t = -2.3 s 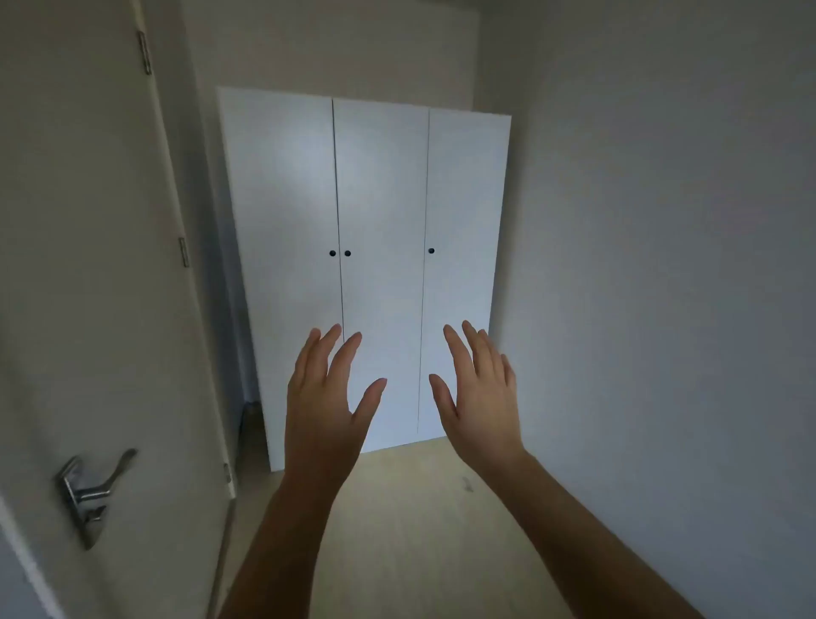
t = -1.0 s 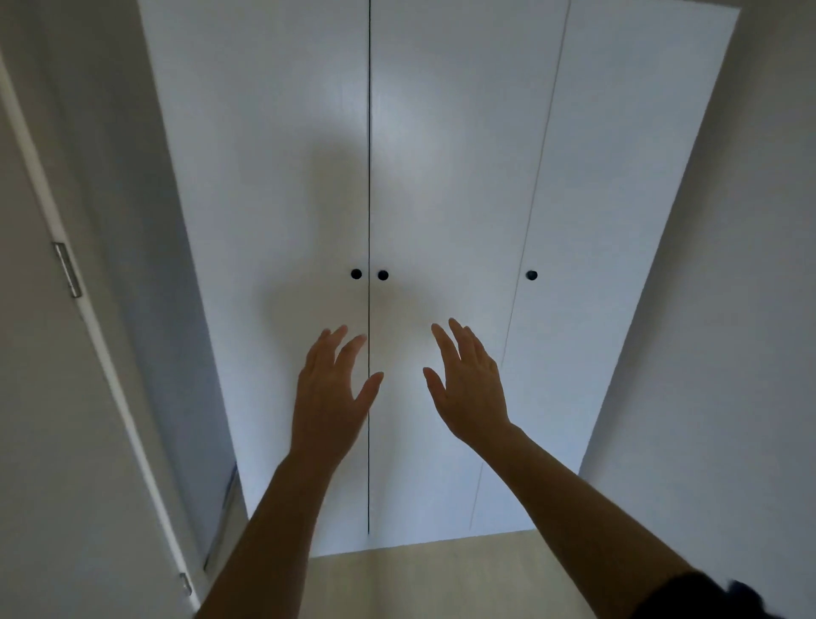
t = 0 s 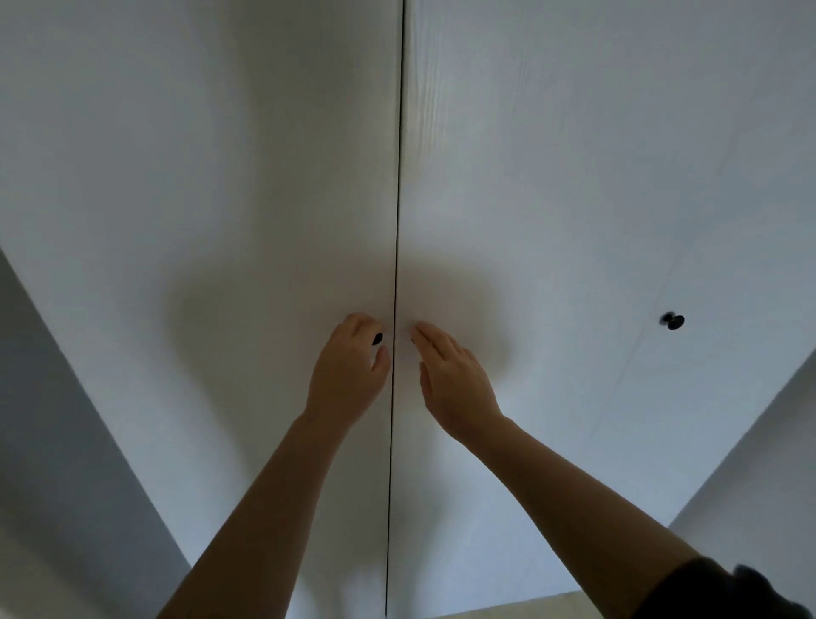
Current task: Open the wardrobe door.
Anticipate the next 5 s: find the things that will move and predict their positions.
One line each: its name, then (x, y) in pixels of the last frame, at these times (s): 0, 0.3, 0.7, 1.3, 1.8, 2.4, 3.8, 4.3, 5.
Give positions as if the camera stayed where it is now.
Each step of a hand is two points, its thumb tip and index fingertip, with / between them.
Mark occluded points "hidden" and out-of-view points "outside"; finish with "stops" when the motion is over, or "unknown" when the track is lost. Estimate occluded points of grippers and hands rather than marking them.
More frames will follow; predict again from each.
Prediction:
white wardrobe door, left-hinged: (242, 319) (235, 330) (224, 355) (202, 403) (116, 451) outside outside stops
white wardrobe door, right-hinged: (525, 313) (525, 313) (525, 313) (525, 313) (525, 313) (525, 313) (525, 313) (525, 313) (537, 346)
left hand: (379, 347)/(383, 330) (371, 345)/(383, 341) (371, 392)/(369, 371) (351, 418)/(216, 343) outside outside (273, 512)/(288, 487) (398, 374)/(390, 352) (428, 419)/(417, 421)
right hand: (426, 363)/(416, 328) (435, 369)/(416, 331) (389, 427)/(378, 425) (328, 552)/(334, 552) outside outside (432, 461)/(431, 427) (421, 315)/(402, 291) (448, 334)/(435, 327)

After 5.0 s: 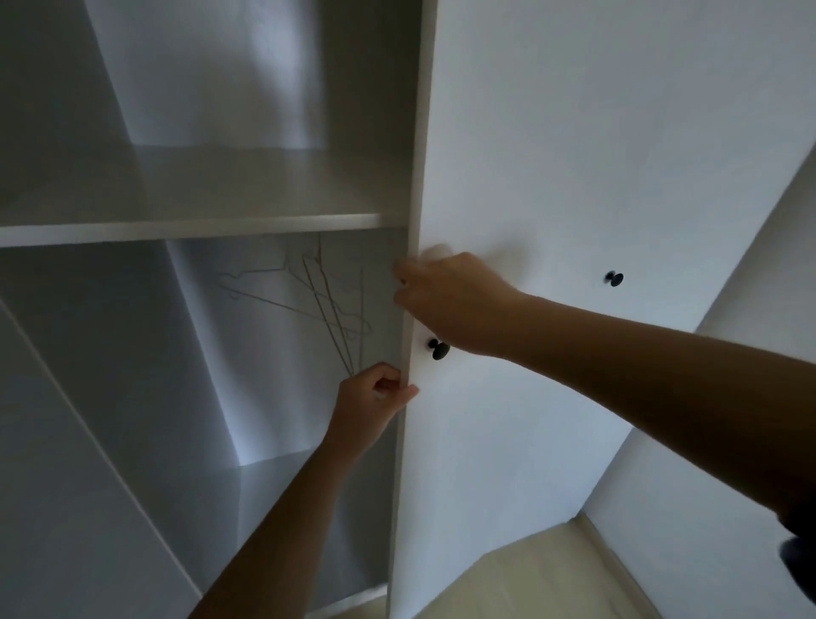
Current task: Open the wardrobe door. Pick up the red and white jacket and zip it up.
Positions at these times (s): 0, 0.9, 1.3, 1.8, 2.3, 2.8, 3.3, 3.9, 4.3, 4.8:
white wardrobe door, right-hinged: (504, 313) (699, 385) (756, 362) (787, 356) outside hidden hidden hidden hidden hidden
left hand: (416, 388)/(407, 392) (760, 546)/(744, 542) outside/(795, 410) outside/(800, 409) outside unknown
right hand: (434, 303)/(420, 298) outside outside outside outside unknown

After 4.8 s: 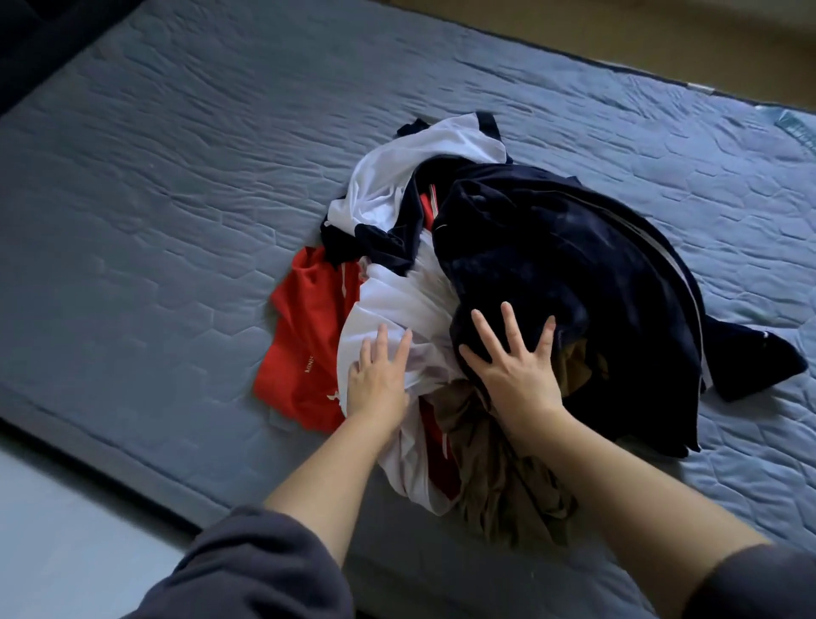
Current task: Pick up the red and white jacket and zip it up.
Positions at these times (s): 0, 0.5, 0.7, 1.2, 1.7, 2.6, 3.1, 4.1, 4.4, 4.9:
red and white zip jacket: (402, 351) (413, 360) (399, 339) (528, 259) outside outside outside outside outside hidden
left hand: (403, 385)/(405, 328) (380, 319)/(394, 324) (391, 207)/(412, 222) (555, 119)/outside unknown
right hand: (487, 382)/(462, 335) (477, 394)/(477, 328) (416, 356)/(411, 339) unknown

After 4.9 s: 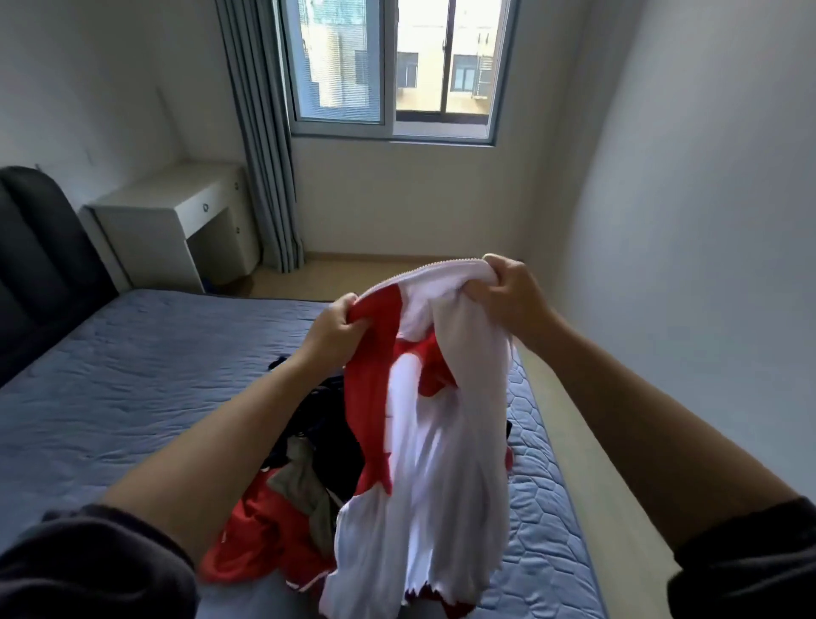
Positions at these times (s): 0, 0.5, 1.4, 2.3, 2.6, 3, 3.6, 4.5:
red and white zip jacket: (423, 434) (422, 401) (510, 440) (403, 477) (403, 477) (403, 477) (404, 483) (408, 489)
left hand: (366, 323)/(369, 322) (401, 357)/(403, 340) (464, 322)/(491, 353) (398, 449)/(405, 450) (413, 552)/(420, 550) (437, 598)/(441, 600) (447, 571)/(443, 570) (440, 561)/(438, 560)
right hand: (465, 283)/(480, 283) (459, 277)/(462, 277) (636, 325)/(637, 332) (441, 454)/(450, 435) (457, 547)/(456, 542) (455, 559)/(452, 561) (458, 560)/(462, 557) (455, 570)/(451, 562)

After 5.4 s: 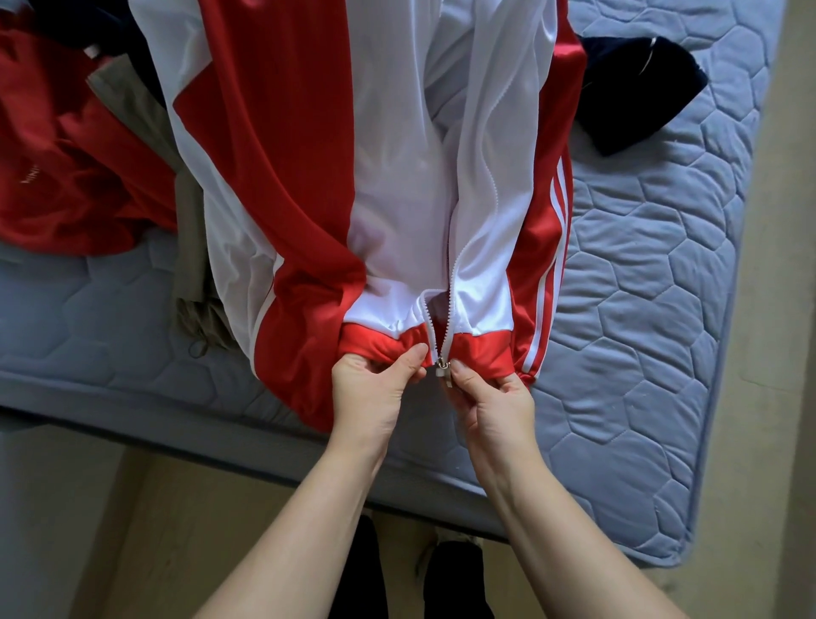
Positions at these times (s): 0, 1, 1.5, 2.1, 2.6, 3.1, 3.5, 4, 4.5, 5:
red and white zip jacket: (370, 166) (375, 180) (368, 169) (370, 174) (377, 113) (390, 119) (404, 107) (428, 165) (418, 178) (396, 169)
left hand: (424, 345)/(420, 361) (425, 390)/(399, 414) (420, 400)/(384, 426) (403, 436)/(374, 456) (467, 307)/(418, 303) (393, 353)/(385, 360) (389, 37)/(388, 64) (442, 7)/outside outside outside
right hand: (447, 366)/(455, 353) (454, 389)/(440, 403) (436, 410)/(439, 406) (473, 309)/(470, 324) (476, 258)/(479, 273) (489, 107)/(490, 100) (513, 46)/(511, 53) (480, 96)/(476, 111) (477, 79)/(468, 96) outside

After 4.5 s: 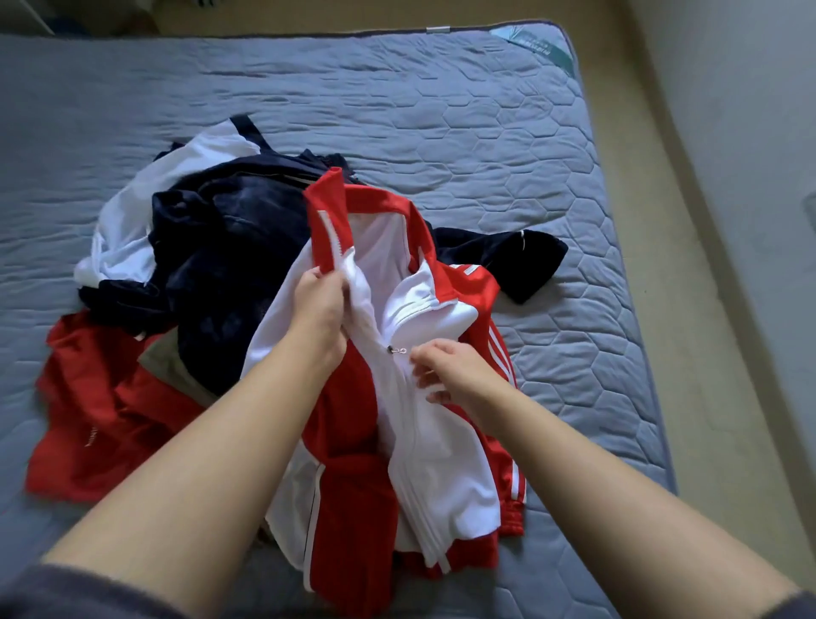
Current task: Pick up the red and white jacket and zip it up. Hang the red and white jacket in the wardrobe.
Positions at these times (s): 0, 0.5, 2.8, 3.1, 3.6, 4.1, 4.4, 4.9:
red and white zip jacket: (389, 389) (371, 404) hidden hidden hidden hidden hidden hidden
left hand: (352, 273)/(357, 270) (271, 311)/(296, 300) unknown
right hand: (410, 350)/(407, 361) (432, 289)/(425, 279) unknown

